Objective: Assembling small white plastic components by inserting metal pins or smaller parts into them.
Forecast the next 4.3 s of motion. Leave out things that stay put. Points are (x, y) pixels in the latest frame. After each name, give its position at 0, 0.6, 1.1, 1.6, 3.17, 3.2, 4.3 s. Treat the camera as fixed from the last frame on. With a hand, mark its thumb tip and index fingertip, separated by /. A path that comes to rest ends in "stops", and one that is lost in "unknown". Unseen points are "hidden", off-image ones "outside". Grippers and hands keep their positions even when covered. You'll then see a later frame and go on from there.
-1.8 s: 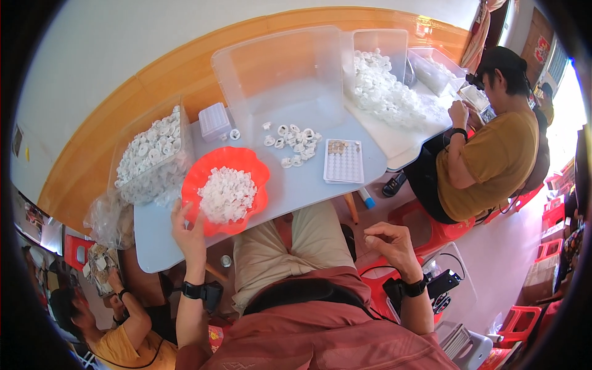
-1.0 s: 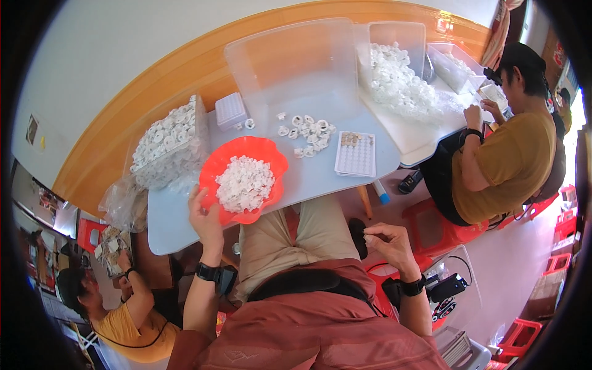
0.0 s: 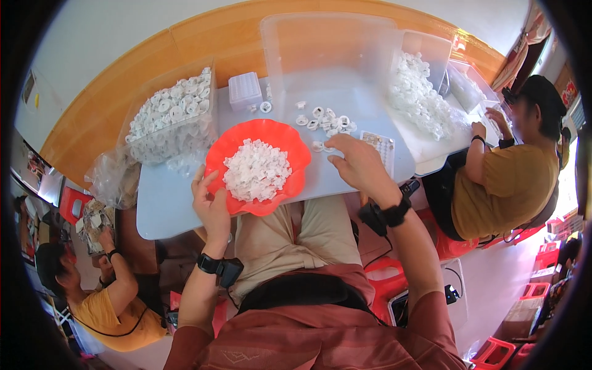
round white plastic housing: (317, 146) (321, 150) (325, 154) (317, 200) (335, 209) (336, 209) (342, 214)
left hand: (221, 191)/(217, 172) (222, 191)/(219, 174) (234, 201)/(219, 188) (311, 212)/(309, 192) (324, 214)/(326, 204) (324, 214)/(327, 204) (331, 216)/(335, 209)
right hand: (335, 157)/(330, 146) (326, 156)/(324, 153) (331, 158)/(333, 146) (328, 199)/(322, 193) (344, 201)/(332, 201) (344, 201)/(333, 201) (349, 209)/(340, 202)

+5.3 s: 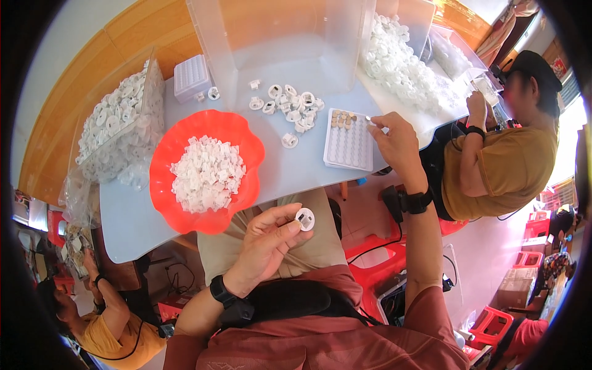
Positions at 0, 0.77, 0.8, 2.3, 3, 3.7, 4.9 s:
round white plastic housing: (304, 219) (313, 223) (312, 224) (312, 211) (315, 216) (318, 227) (316, 229)
small metal insert: hidden hidden hidden (337, 191) (321, 214) (322, 228) (320, 231)
left hand: (292, 225)/(298, 205) (298, 229)/(306, 212) (299, 229)/(307, 212) (299, 216)/(305, 199) (307, 225)/(312, 204) (316, 240)/(320, 220) (311, 242)/(313, 221)
right hand: (375, 127)/(375, 122) (374, 132)/(373, 128) (374, 132)/(373, 128) (342, 194)/(337, 183) (331, 220)/(330, 213) (326, 234)/(332, 227) (329, 234)/(333, 231)

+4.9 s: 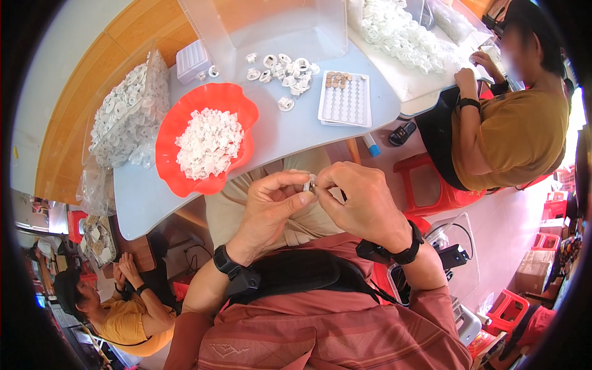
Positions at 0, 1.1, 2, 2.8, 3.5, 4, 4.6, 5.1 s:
round white plastic housing: (310, 185) hidden (316, 184) (305, 169) (302, 175) stops
right hand: (323, 188)/(327, 185) (375, 101)/(376, 93) (368, 82)/(368, 79) (344, 137)/(341, 131) (318, 176)/(313, 167) (317, 181)/(315, 170) (321, 181)/(319, 178) (321, 182)/(319, 180)

